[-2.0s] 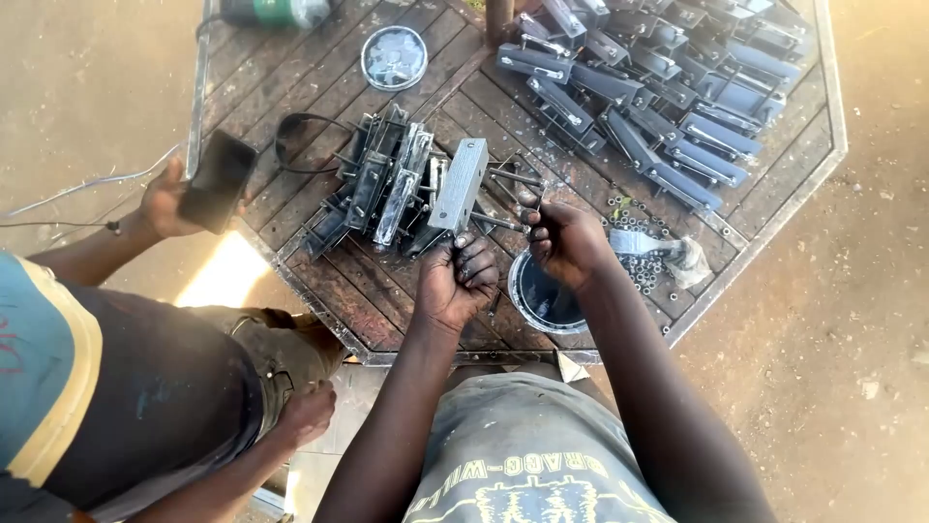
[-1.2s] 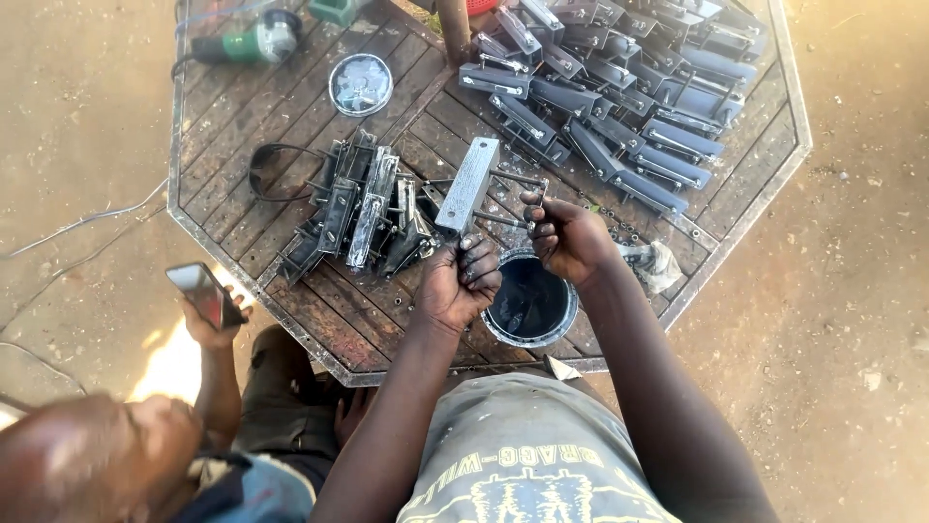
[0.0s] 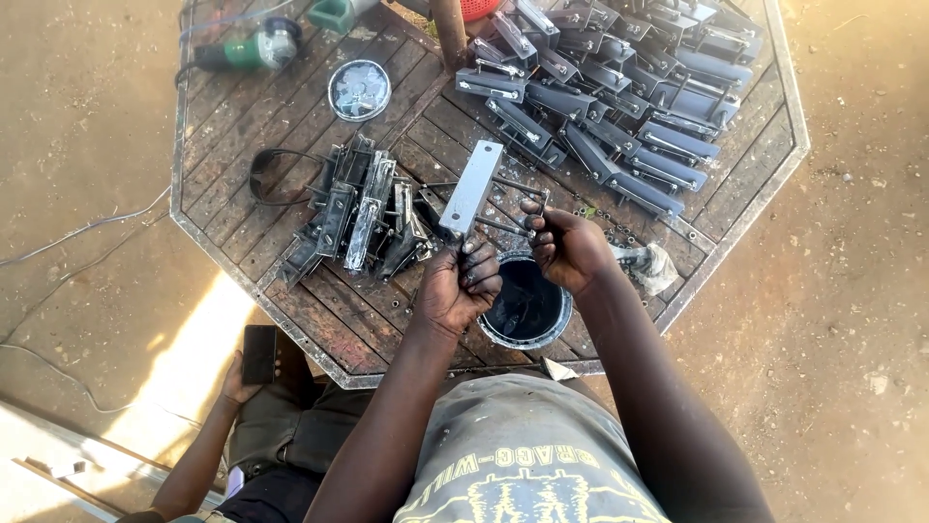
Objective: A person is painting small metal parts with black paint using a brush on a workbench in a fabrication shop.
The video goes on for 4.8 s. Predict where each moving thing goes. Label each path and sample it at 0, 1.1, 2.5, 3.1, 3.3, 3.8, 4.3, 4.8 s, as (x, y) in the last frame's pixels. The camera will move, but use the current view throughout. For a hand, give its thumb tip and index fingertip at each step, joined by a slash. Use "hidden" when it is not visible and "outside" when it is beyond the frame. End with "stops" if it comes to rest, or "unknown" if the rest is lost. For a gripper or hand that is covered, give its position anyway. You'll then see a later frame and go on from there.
grey steel angle bracket with two holes: (470, 189) (502, 198) (483, 243) (444, 230) (413, 227) (395, 225) (419, 239) (436, 263)
metal strap with two long bolts: (528, 212) (531, 215) (569, 227) (502, 231) (492, 227) (483, 214) (487, 218) (507, 249)
left hand: (472, 240)/(465, 250) (491, 255)/(486, 268) (466, 286)/(485, 285) (429, 277)/(429, 299) (407, 282)/(407, 302) (392, 283)/(393, 300) (417, 301)/(417, 317) (435, 315)/(435, 335)
right hand: (547, 212)/(528, 206) (541, 213)/(526, 207) (553, 211)/(550, 214) (485, 245)/(476, 247) (483, 238)/(470, 238) (478, 228)/(467, 231) (468, 227)/(461, 252) (481, 250)/(485, 262)

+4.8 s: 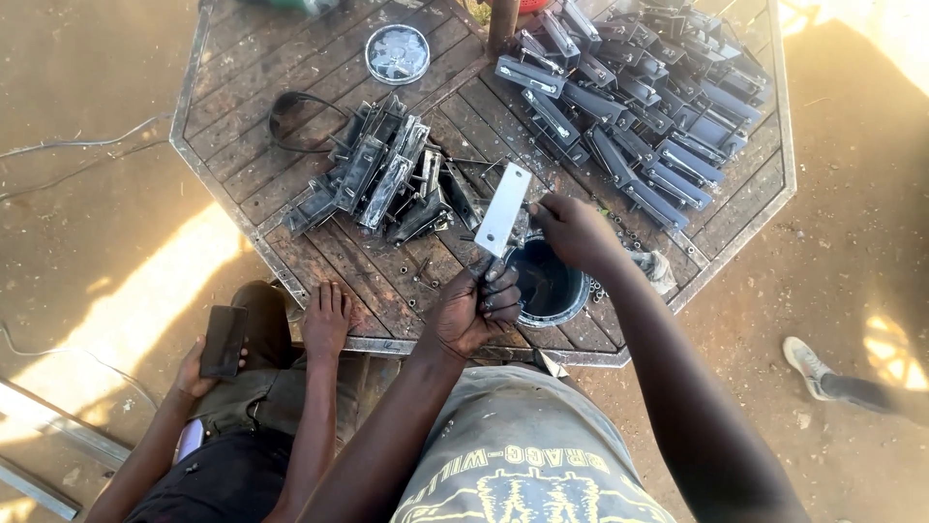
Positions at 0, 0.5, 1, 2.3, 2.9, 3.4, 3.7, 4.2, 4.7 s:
grey steel angle bracket with two holes: (502, 209) (533, 267) (512, 215) (541, 129) (544, 130) (506, 140) (502, 146) (481, 171) (466, 184)
metal strap with two long bolts: (524, 232) (462, 298) stops
paintbrush with rag-wrapped handle: (642, 266) (642, 266) (642, 266) (642, 266) (642, 266) (626, 256) (626, 256) (677, 181) (639, 233)
left hand: (491, 262)/(488, 281) (520, 278)/(514, 296) (487, 224)/(488, 237) (554, 129)/(550, 159) (558, 153)/(554, 173) (514, 163)/(505, 183) (508, 172)/(500, 192) (491, 191)/(488, 205) (471, 206)/(471, 225)
right hand: (536, 211)/(534, 225) (496, 256)/(501, 247) (520, 206)/(534, 205) (548, 146)/(554, 153) (553, 166)/(551, 167) (645, 256)/(645, 247) (640, 254)/(640, 247) (708, 193)/(712, 179) (680, 192)/(673, 202)

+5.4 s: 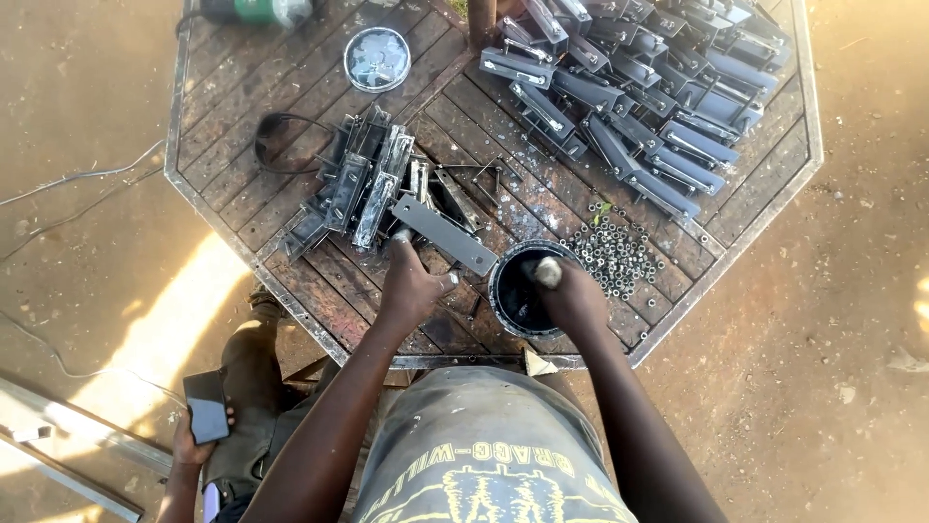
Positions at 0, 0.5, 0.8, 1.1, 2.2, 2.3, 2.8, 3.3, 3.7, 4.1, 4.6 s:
grey steel angle bracket with two holes: (443, 235) (460, 240) (461, 241) (462, 241) (483, 234) (481, 233) (488, 236) (489, 242) (548, 214) (548, 214) (570, 202)
paintbrush with rag-wrapped handle: (540, 276) (589, 279) (588, 287) (604, 278) (603, 283) (605, 291) (609, 291) (634, 301) (742, 300) (709, 267) (714, 269)
left hand: (456, 272)/(407, 235) (460, 296)/(425, 241) (460, 287)/(418, 227) (474, 292)/(419, 228) (495, 291)/(456, 234) (492, 291)/(455, 236) (497, 290)/(466, 242) (458, 221)/(452, 237) (338, 91)/(341, 109) (512, 215)/(507, 212) (577, 221)/(579, 217)
right hand: (535, 283)/(544, 270) (591, 271)/(592, 281) (587, 285)/(586, 291) (625, 270)/(625, 275) (624, 277)/(617, 285) (626, 285)/(620, 290) (630, 287)/(623, 295) (638, 293)/(642, 305) (752, 291)/(763, 299) (713, 260)/(714, 264) (730, 271)/(731, 272)

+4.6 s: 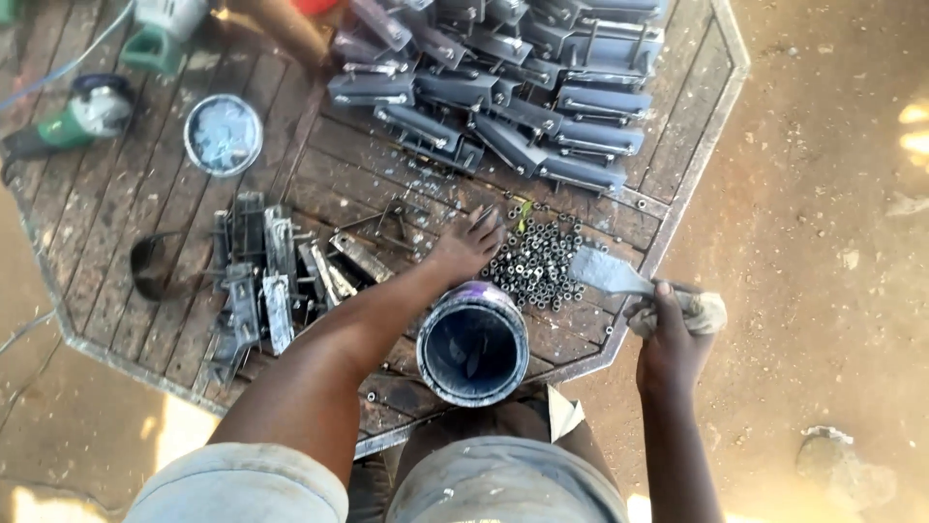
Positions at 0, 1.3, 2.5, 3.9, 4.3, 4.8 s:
grey steel angle bracket with two holes: (482, 230) (466, 191) (398, 209) (376, 254) (329, 276) (322, 309)
paintbrush with rag-wrapped handle: (644, 289) (621, 257) (546, 301) (586, 297) (560, 281) (474, 372)
left hand: (496, 249)/(496, 243) (493, 223)/(438, 170) (441, 231)/(359, 200) (413, 269)/(333, 242) (306, 308)/(314, 314) (307, 345)/(313, 347)
right hand: (662, 285)/(664, 283) (625, 249)/(626, 246) (547, 252)/(565, 249) (592, 257)/(592, 255) (577, 232)/(574, 236) (518, 362)/(488, 358)

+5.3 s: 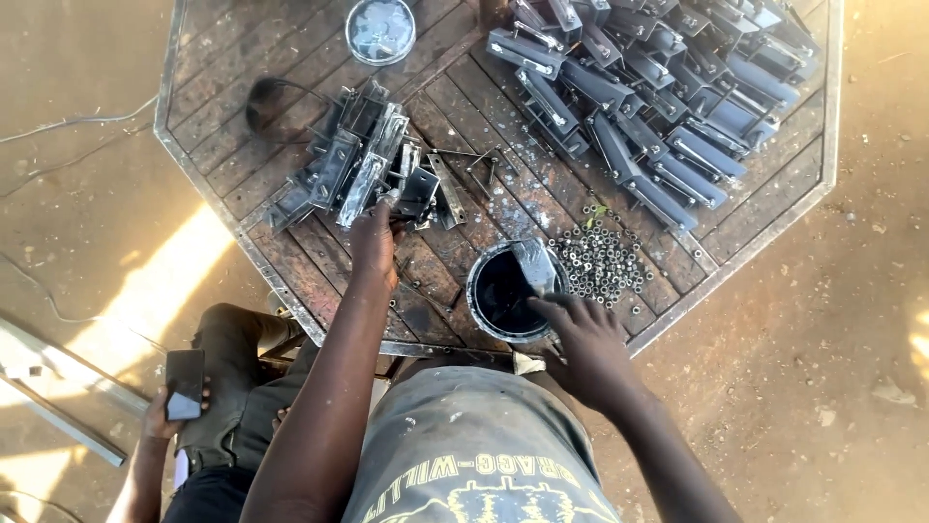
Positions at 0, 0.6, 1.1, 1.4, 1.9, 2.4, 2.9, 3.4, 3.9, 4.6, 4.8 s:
grey steel angle bracket with two holes: (415, 193) (372, 193) (360, 202) (365, 203) (383, 192) (425, 186) (453, 170) (468, 155) (462, 155) (461, 165) (460, 167)
metal strap with two long bolts: (427, 299) (420, 280) (413, 279) (494, 257) (499, 210) (497, 198) (514, 189) (524, 164) (518, 167) (513, 176) (510, 179)
left hand: (390, 207)/(392, 213) (320, 188)/(342, 202) (315, 192)/(339, 216) (348, 226)/(335, 175) (347, 256)/(326, 158) (375, 249)/(371, 155) (414, 229)/(418, 141) (423, 210)/(431, 125) (413, 209)/(422, 123) (416, 219)/(425, 138) (416, 220)/(429, 135)
right hand: (547, 360)/(529, 299) (424, 303)/(425, 296) (417, 302)/(414, 296) (503, 262)/(481, 273) (501, 205)/(471, 213) (503, 189)/(478, 204) (515, 180)/(491, 197) (524, 152)/(504, 172) (518, 155)/(498, 174) (512, 168)/(494, 183) (508, 171)/(491, 183)

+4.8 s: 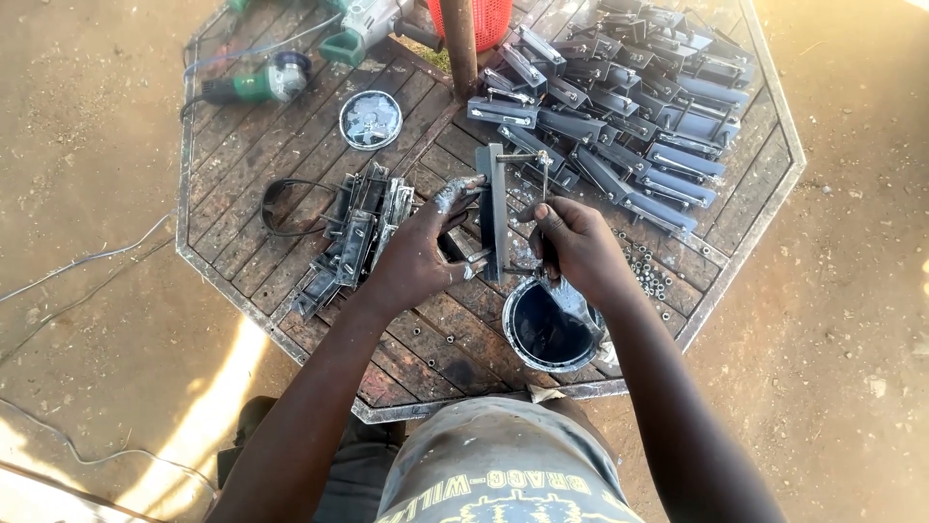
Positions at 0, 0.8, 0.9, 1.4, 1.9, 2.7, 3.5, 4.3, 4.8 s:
grey steel angle bracket with two holes: (492, 212) (493, 227) (490, 229) (519, 239) (538, 232) (549, 60) (541, 57) (544, 73) (544, 73)
metal strap with two long bolts: (540, 212) (524, 224) (521, 226) (529, 239) (548, 234) (552, 56) (543, 54) (546, 70) (546, 70)
left hand: (462, 268)/(459, 191) (474, 286)/(461, 211) (467, 289)/(459, 209) (492, 290)/(488, 216) (513, 279)/(504, 207) (495, 182)/(478, 166) (461, 188)/(452, 191) (422, 248)/(418, 246) (423, 247)/(419, 241)
right hand: (539, 205)/(523, 220) (531, 237)/(530, 229) (525, 245)/(529, 228) (525, 246)/(523, 229) (538, 246)/(531, 244) (546, 75)/(568, 75) (520, 70)/(529, 50) (449, 253)/(463, 235) (466, 259)/(477, 245)

